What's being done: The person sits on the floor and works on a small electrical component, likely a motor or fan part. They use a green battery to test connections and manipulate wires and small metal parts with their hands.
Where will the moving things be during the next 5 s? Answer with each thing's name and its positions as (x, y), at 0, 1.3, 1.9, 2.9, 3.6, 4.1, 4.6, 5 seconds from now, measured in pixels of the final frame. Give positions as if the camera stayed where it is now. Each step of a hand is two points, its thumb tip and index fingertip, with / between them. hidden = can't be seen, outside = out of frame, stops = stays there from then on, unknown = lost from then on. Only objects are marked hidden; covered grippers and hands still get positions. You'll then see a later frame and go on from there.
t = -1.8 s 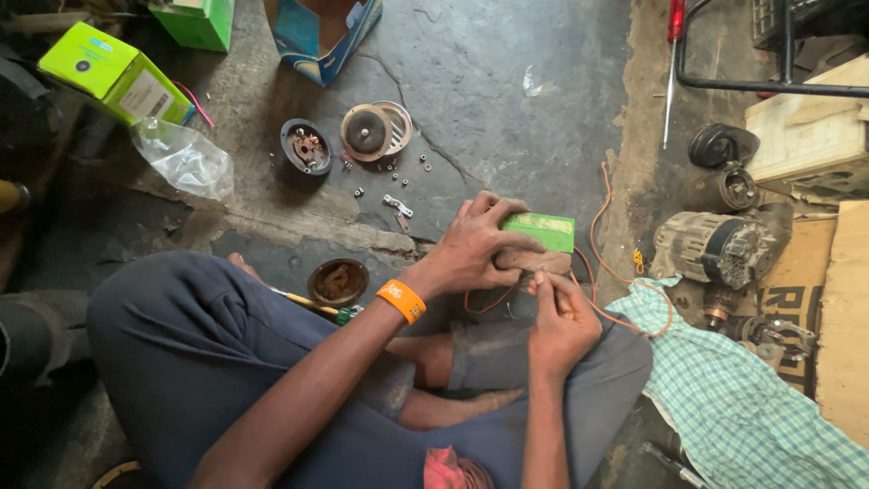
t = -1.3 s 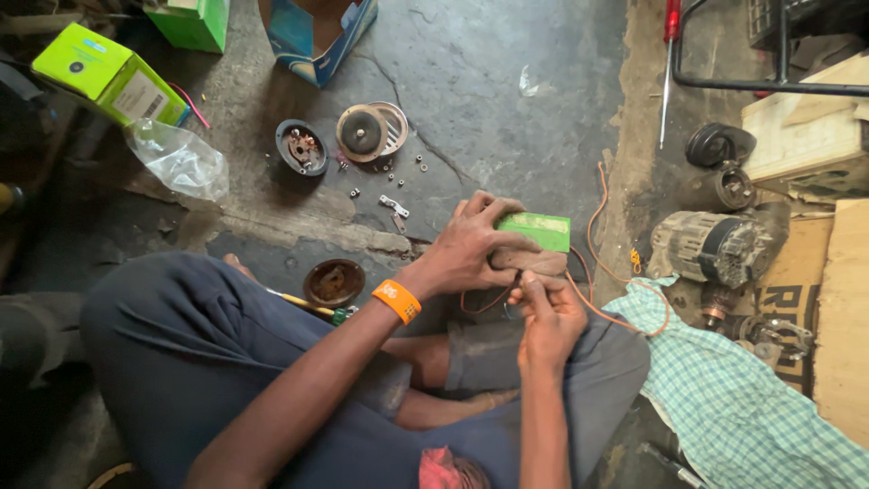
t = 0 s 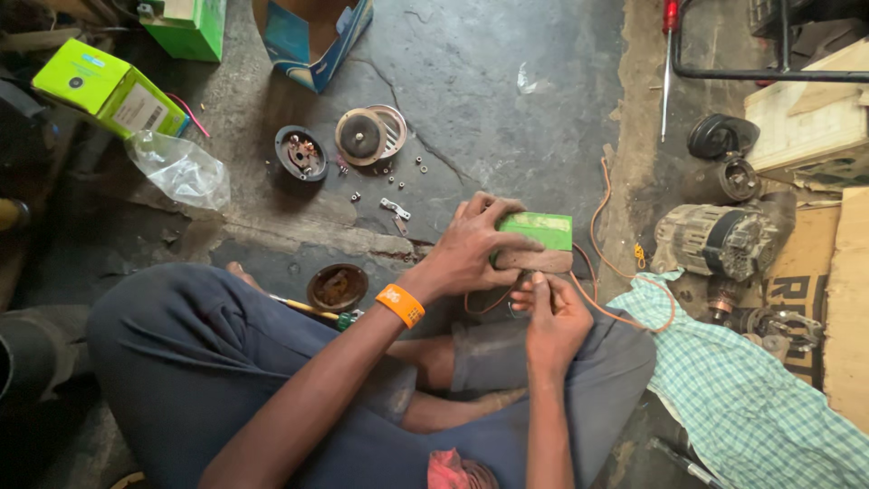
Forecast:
small brass contact strip: (535, 274) (551, 276) (547, 277) (542, 279) (547, 270) (536, 272) (559, 276) (532, 275)
right hand: (539, 278)/(534, 277) (556, 281)/(541, 278) (555, 284)/(543, 278) (545, 280)/(533, 294) (549, 273)/(538, 290) (539, 276)/(528, 291) (552, 279)/(539, 294) (539, 281)/(528, 298)

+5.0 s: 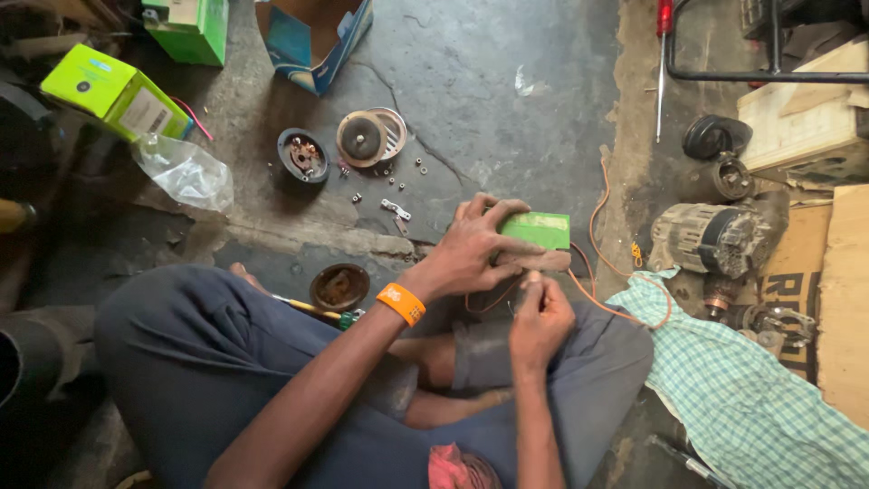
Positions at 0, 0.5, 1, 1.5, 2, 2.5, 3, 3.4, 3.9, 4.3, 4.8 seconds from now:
small brass contact strip: (532, 272) (535, 272) (555, 270) (545, 269) (552, 270) (531, 270) (539, 275) (543, 273) (445, 244) (373, 222) (373, 222)
small metal coil spring: (344, 170) (344, 170) (344, 170) (344, 170) (344, 170) (344, 170) (344, 170) (344, 170) (344, 170) (344, 170) (427, 199)
brown piece of sandpaper: (542, 261) (544, 262) (542, 258) (541, 257) (538, 255) (540, 256) (542, 259) (540, 257) (551, 251) (557, 245) (548, 248)
left hand: (517, 274)/(541, 254) (520, 272)/(541, 253) (516, 273)/(536, 258) (522, 273)/(533, 251) (518, 274)/(533, 251) (518, 275)/(534, 251) (517, 274)/(535, 251) (522, 275)/(534, 252) (524, 257)/(538, 240) (541, 260)/(547, 242) (536, 262)/(544, 243)
right hand: (539, 277)/(529, 294) (549, 273)/(536, 290) (561, 276)/(548, 271) (544, 277)/(534, 278) (544, 274)/(536, 289) (541, 271)/(532, 289) (542, 278)/(529, 291) (555, 279)/(536, 279) (399, 240)/(401, 225) (378, 211)/(375, 202) (335, 171)/(325, 161)

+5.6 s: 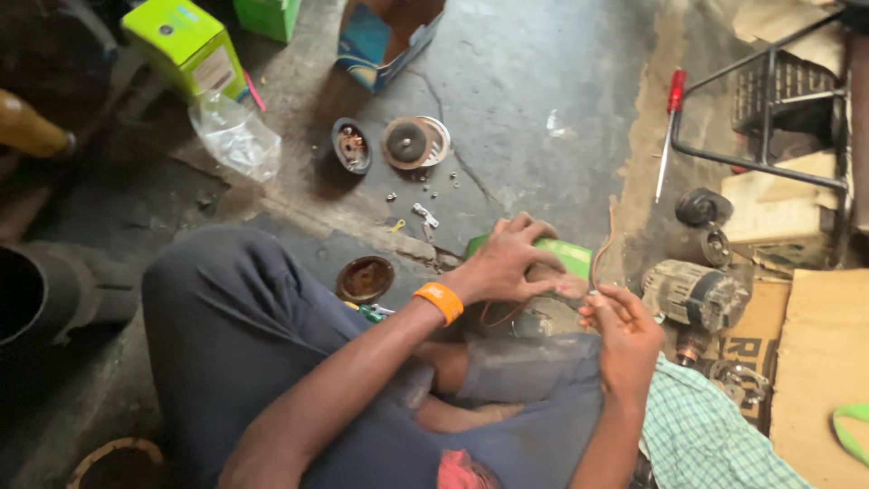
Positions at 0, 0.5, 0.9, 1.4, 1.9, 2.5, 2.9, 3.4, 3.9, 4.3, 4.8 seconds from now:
small metal coil spring: (592, 295) (567, 288) (560, 296) (693, 281) (574, 293) (560, 286) (568, 285) (560, 285) hidden hidden hidden
brown piece of sandpaper: (565, 284) (550, 280) (551, 281) (565, 290) (554, 284) (544, 280) stops
right hand: (600, 301)/(599, 290) (573, 290)/(573, 279) (558, 300)/(567, 290) (700, 285)/(711, 286) (581, 296)/(583, 287) (565, 285)/(567, 282) (565, 284)/(567, 284) (565, 286)/(568, 286) (570, 284)/(571, 281) (563, 288)/(565, 287) (559, 287)/(561, 283)

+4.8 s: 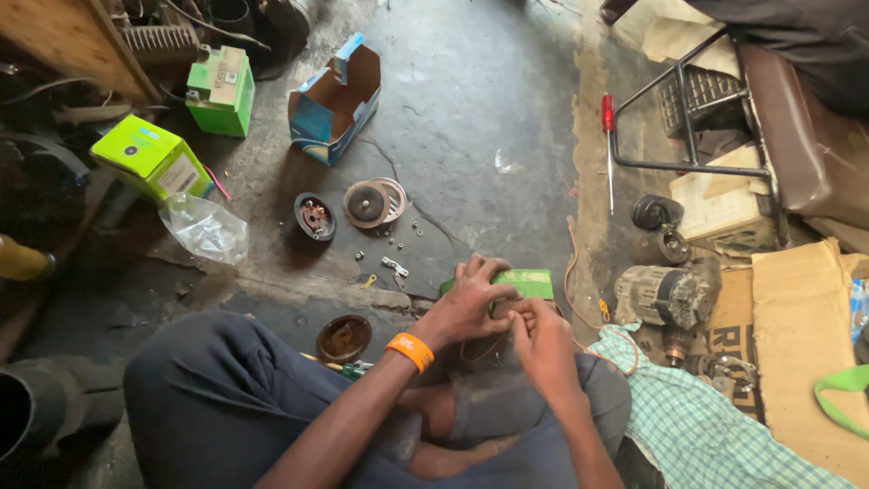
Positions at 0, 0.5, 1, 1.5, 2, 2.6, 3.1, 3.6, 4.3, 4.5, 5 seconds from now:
small metal coil spring: hidden hidden (545, 323) (565, 345) (553, 347) (547, 346) (534, 308) (516, 303) (521, 304) (527, 302) (519, 303)
brown piece of sandpaper: (506, 310) (510, 305) (526, 309) (524, 308) (524, 307) (524, 307) (514, 305) (505, 304) stops
right hand: (522, 307)/(524, 303) (524, 306)/(526, 303) (552, 326)/(548, 319) (572, 355)/(565, 339) (557, 357)/(556, 341) (550, 354)/(548, 336) (536, 309)/(536, 308) (524, 303)/(526, 301) (528, 304)/(530, 303) (532, 302)/(533, 302) (524, 301)/(526, 301)

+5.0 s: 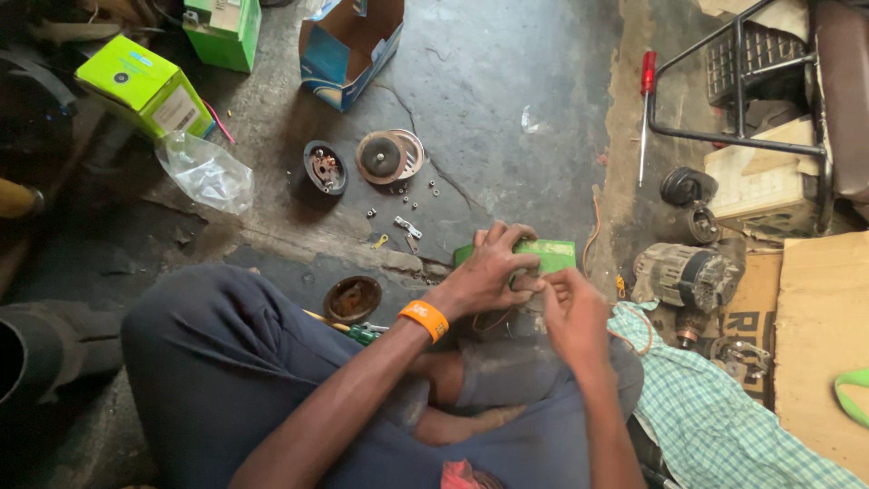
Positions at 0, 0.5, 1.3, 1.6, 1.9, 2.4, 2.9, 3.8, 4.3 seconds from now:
small metal coil spring: (542, 283) (552, 283) (548, 286) (561, 298) (576, 310) (602, 332) outside (789, 444) (774, 414)
brown piece of sandpaper: (527, 283) (533, 285) (531, 286) (538, 287) (530, 285) (550, 283) stops
right hand: (547, 281)/(549, 281) (550, 289)/(549, 288) (551, 289)/(551, 287) (556, 286)/(559, 286) (546, 286)/(551, 285) (606, 335)/(607, 328) outside (780, 451)/(802, 441) (797, 434)/(778, 400)

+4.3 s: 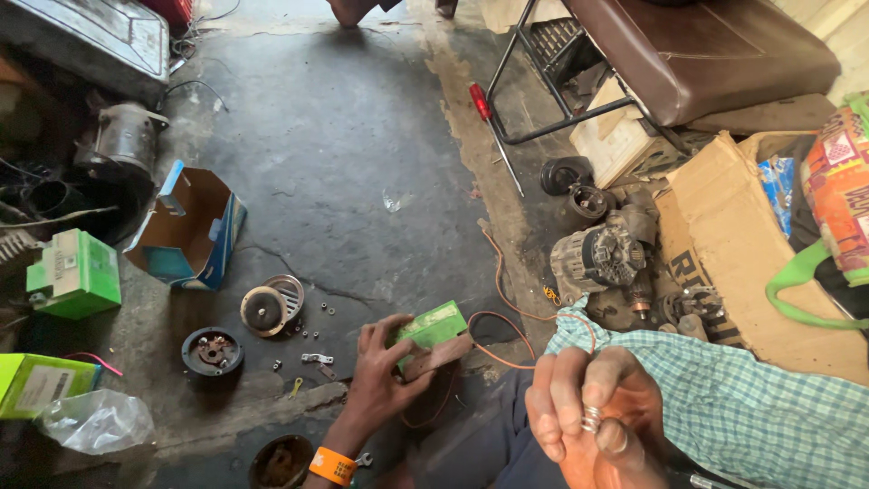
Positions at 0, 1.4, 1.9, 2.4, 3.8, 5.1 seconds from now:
small metal coil spring: (591, 420) (576, 423) (453, 343) (447, 360) (455, 353) (448, 362)
brown piece of sandpaper: (440, 355) (437, 358) (441, 362) (430, 370) stops
right hand: (610, 433)/(593, 400) (585, 421)/(577, 397) (470, 350)/(469, 339) (452, 362)/(457, 356) stops

